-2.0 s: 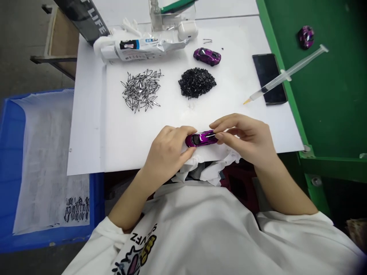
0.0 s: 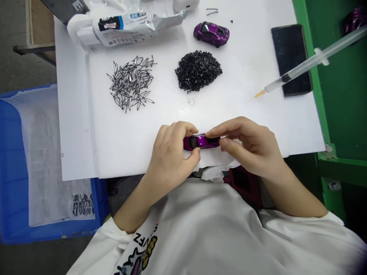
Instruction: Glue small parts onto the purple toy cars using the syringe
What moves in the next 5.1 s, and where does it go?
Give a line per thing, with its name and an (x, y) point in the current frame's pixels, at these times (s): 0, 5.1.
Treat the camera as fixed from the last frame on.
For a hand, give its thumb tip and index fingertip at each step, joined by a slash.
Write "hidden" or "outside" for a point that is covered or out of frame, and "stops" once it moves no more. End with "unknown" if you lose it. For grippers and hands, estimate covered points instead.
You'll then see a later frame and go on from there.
purple toy car: (201, 142) (204, 134)
glue syringe: (313, 62) (290, 127)

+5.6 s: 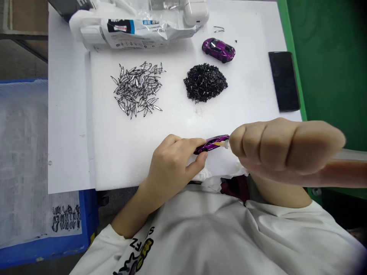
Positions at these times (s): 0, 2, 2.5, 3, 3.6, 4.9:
glue syringe: (298, 149) (290, 158) (296, 117) (303, 76) stops

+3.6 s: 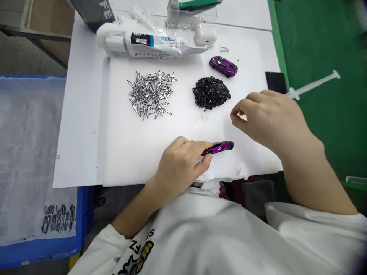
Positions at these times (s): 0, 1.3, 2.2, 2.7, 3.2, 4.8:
purple toy car: (217, 147) (217, 148) (217, 147) (218, 148) (218, 152) (211, 154)
right hand: (232, 108)/(234, 115) (245, 122)/(241, 122) (217, 153)/(219, 154) (218, 151)/(217, 154) (226, 127)/(223, 131) (215, 208)/(215, 209)

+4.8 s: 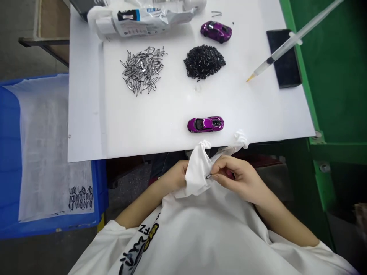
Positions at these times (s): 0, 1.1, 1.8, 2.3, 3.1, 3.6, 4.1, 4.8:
white tissue: hidden (200, 162) (201, 162) (201, 146) stops
small black-rimmed window piece: (209, 176) hidden hidden (238, 123) (214, 106) hidden hidden hidden
right hand: (212, 175)/(212, 176) (215, 167)/(213, 165) (216, 166)/(214, 167) (246, 123)/(250, 121) (219, 106)/(217, 106) (226, 98)/(219, 99) (224, 109)/(214, 109) (213, 127)/(205, 115)

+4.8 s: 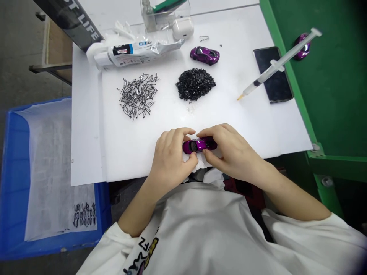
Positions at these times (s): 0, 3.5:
right hand: (207, 149)/(198, 139) (285, 59)/(295, 36)

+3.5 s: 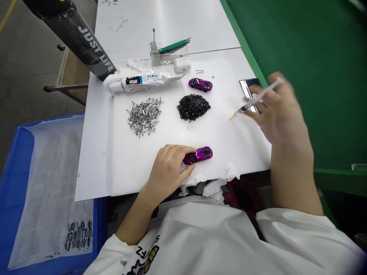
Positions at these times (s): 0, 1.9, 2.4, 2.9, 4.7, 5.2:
purple toy car: (197, 156) (194, 148) stops
glue syringe: (256, 99) (254, 148) hidden hidden (248, 108) (248, 108)
left hand: (188, 162)/(194, 151) (189, 154)/(189, 148) stops
right hand: (261, 95)/(266, 78) (273, 145)/(236, 157) unknown

